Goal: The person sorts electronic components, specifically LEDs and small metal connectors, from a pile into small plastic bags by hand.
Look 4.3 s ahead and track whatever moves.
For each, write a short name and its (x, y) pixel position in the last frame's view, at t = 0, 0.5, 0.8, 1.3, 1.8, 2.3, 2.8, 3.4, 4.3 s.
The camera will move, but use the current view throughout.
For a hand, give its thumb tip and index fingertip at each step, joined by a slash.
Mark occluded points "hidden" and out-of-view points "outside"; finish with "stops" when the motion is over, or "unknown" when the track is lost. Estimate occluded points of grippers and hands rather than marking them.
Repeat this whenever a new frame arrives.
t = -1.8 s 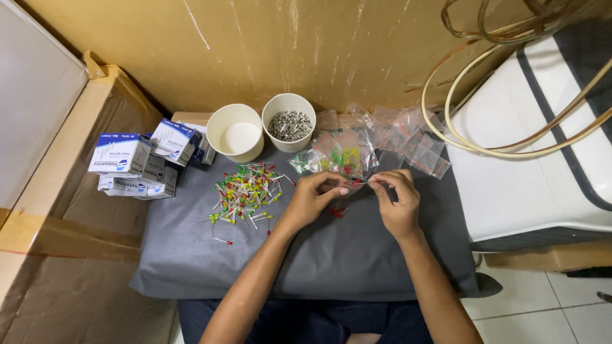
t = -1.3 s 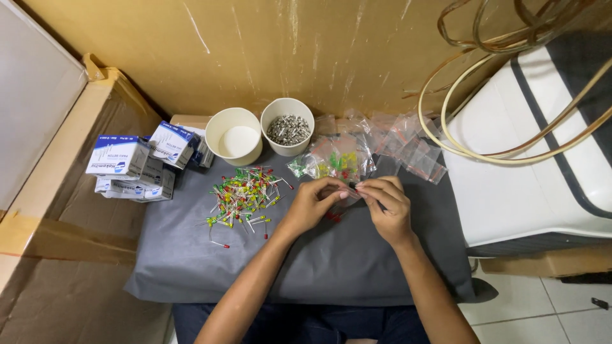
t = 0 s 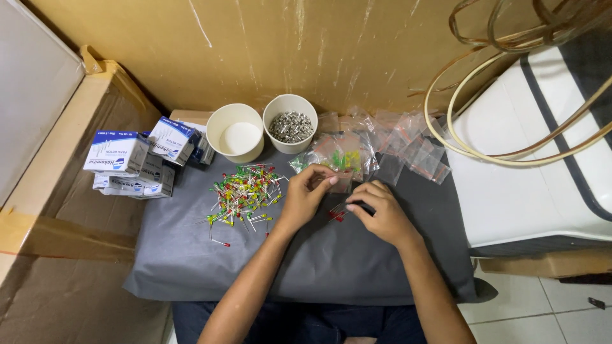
red LED: hidden hidden (340, 207) (347, 197) (357, 188) hidden hidden hidden hidden
red LED: hidden hidden hidden hidden hidden hidden (342, 207) (360, 189) hidden
left hand: (335, 180)/(334, 173) (333, 178)/(331, 171) (333, 178)/(331, 172) (334, 178)/(332, 172) (348, 195)/(344, 187) (336, 179)/(338, 175) (337, 184)/(334, 176) (347, 193)/(345, 184) (339, 180)/(341, 175)
right hand: (349, 206)/(349, 203) (348, 212)/(350, 213) (348, 206)/(349, 209) (357, 194)/(359, 192) (371, 187)/(375, 186) (361, 190)/(362, 183) (349, 202)/(351, 203) (370, 183)/(370, 187) (353, 198)/(353, 193)

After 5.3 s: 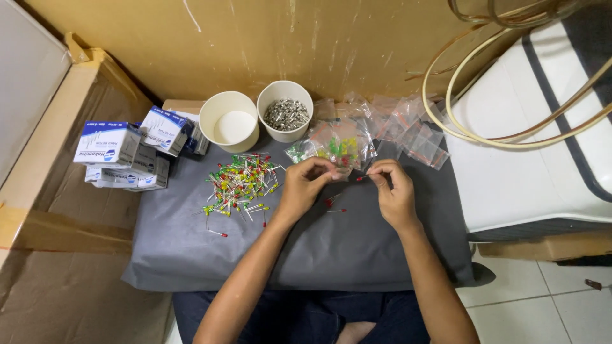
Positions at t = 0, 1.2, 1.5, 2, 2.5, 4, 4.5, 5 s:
red LED: (338, 211) (338, 211) (336, 199) (351, 172) hidden hidden hidden hidden
red LED: (330, 201) (330, 201) (330, 201) (330, 201) hidden (340, 192) (358, 174) (353, 172)
left hand: (340, 176)/(337, 168) (329, 165)/(331, 158) (329, 166)/(329, 158) (342, 181)/(336, 171) (347, 188)/(344, 178) (328, 165)/(326, 155) (340, 176)/(337, 168) (344, 179)/(342, 172)
right hand: (371, 172)/(371, 175) (337, 215)/(339, 207) (341, 197)/(342, 198) (369, 174)/(367, 176) (360, 180)/(355, 170) (349, 187)/(349, 184) (371, 171)/(378, 172) (365, 173)/(364, 169)

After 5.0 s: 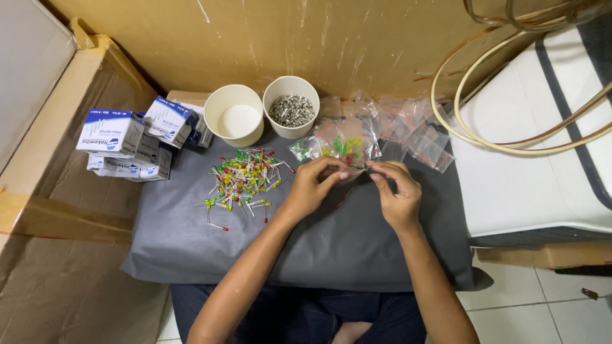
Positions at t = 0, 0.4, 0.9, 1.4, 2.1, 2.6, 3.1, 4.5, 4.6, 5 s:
small clear zip bag: (351, 173) (345, 171) (339, 172) (348, 179) (343, 168) (338, 171) (350, 180) (348, 181) stops
red LED: (346, 196) (346, 196) (347, 193) (353, 175) hidden hidden hidden hidden hidden hidden
red LED: (339, 204) (339, 204) (339, 204) (339, 204) (339, 204) (341, 199) (355, 178) hidden hidden hidden
left hand: (349, 176)/(348, 169) (341, 168)/(341, 164) (336, 171)/(333, 164) (344, 181)/(342, 174) (335, 166)/(335, 154) (338, 170)/(334, 164) (348, 182)/(345, 175) (344, 177)/(344, 174) (343, 176)/(344, 173) (346, 180)/(347, 181)
right hand: (371, 171)/(371, 167) (353, 187)/(354, 179) (354, 186)/(355, 187) (369, 172)/(369, 175) (347, 190)/(350, 184) (344, 194)/(348, 197) (365, 175)/(364, 177) (359, 178)/(361, 176) stops

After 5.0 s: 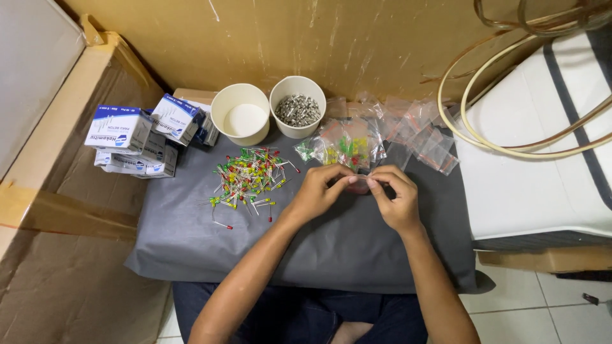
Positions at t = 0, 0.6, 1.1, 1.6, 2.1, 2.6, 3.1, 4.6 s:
small clear zip bag: (359, 184) (358, 187) (359, 182) (366, 166) (362, 150) (359, 145) (355, 147) (361, 136)
left hand: (355, 180)/(355, 181) (356, 184)/(357, 184) (355, 179)/(356, 180) (360, 178)/(357, 163) (361, 152)/(353, 139) (355, 148)/(357, 138) (350, 145)/(350, 134) (266, 210)/(264, 204)
right hand: (368, 178)/(368, 180) (365, 181)/(364, 183) (369, 178)/(367, 179) (385, 164)/(380, 164) (364, 159)/(386, 132) (359, 150)/(361, 136) (364, 146)/(363, 131) (294, 199)/(283, 188)

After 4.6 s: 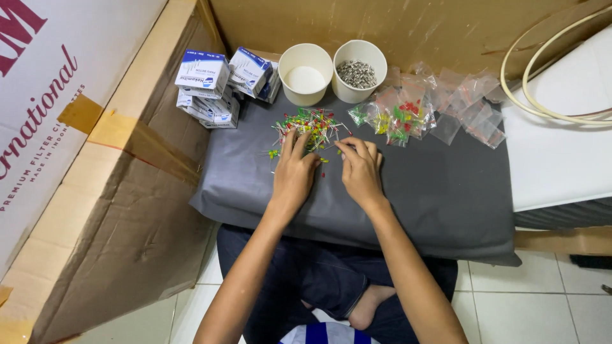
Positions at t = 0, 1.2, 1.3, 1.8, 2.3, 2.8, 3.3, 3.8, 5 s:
yellow LED: hidden (336, 152) (337, 153) (357, 148) (417, 164) (414, 163) (409, 167) stops
left hand: (318, 163)/(317, 157) (324, 146)/(317, 146) (324, 145)/(318, 146) (332, 146)/(335, 144) (397, 158)/(398, 155) (399, 166)/(403, 154) (400, 171)/(405, 156) (397, 166)/(402, 157) (399, 173)/(407, 158)
right hand: (344, 156)/(334, 144) (340, 157)/(342, 155) (340, 157)/(343, 156) (362, 151)/(360, 150) (424, 169)/(427, 167) (423, 171)/(429, 161) (420, 172)/(425, 164) (419, 174)/(422, 167) (427, 172)/(424, 166)

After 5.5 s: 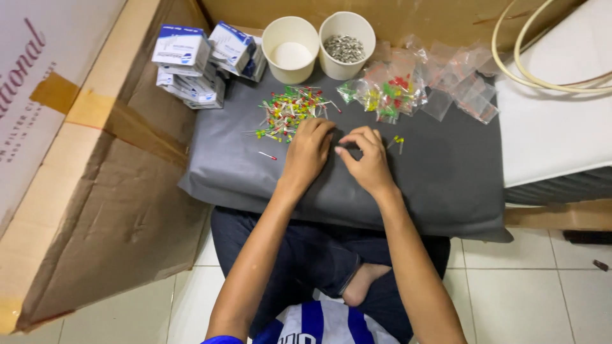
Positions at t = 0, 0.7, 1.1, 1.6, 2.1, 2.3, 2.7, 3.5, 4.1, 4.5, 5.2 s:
yellow LED: hidden hidden hidden hidden hidden (360, 128) (360, 128) (360, 128) (358, 133) (357, 136) (419, 135)
yellow LED: hidden hidden hidden hidden hidden hidden hidden hidden hidden (344, 134) (384, 136)
left hand: (330, 137)/(335, 127) (298, 134)/(296, 126) (299, 130)/(297, 128) (302, 123)/(306, 116) (361, 125)/(367, 119) (386, 130)/(390, 131) (391, 133)/(397, 139) (332, 134)/(340, 128) (329, 137)/(338, 135) (337, 134)/(335, 134) (379, 138)/(372, 137)
right hand: (338, 150)/(341, 142) (315, 124)/(314, 120) (318, 128)/(314, 122) (329, 125)/(328, 122) (390, 130)/(391, 123) (417, 136)/(420, 131) (416, 146)/(413, 141) (369, 143)/(366, 135) (356, 150)/(358, 145) (365, 145)/(365, 138) (411, 149)/(416, 145)

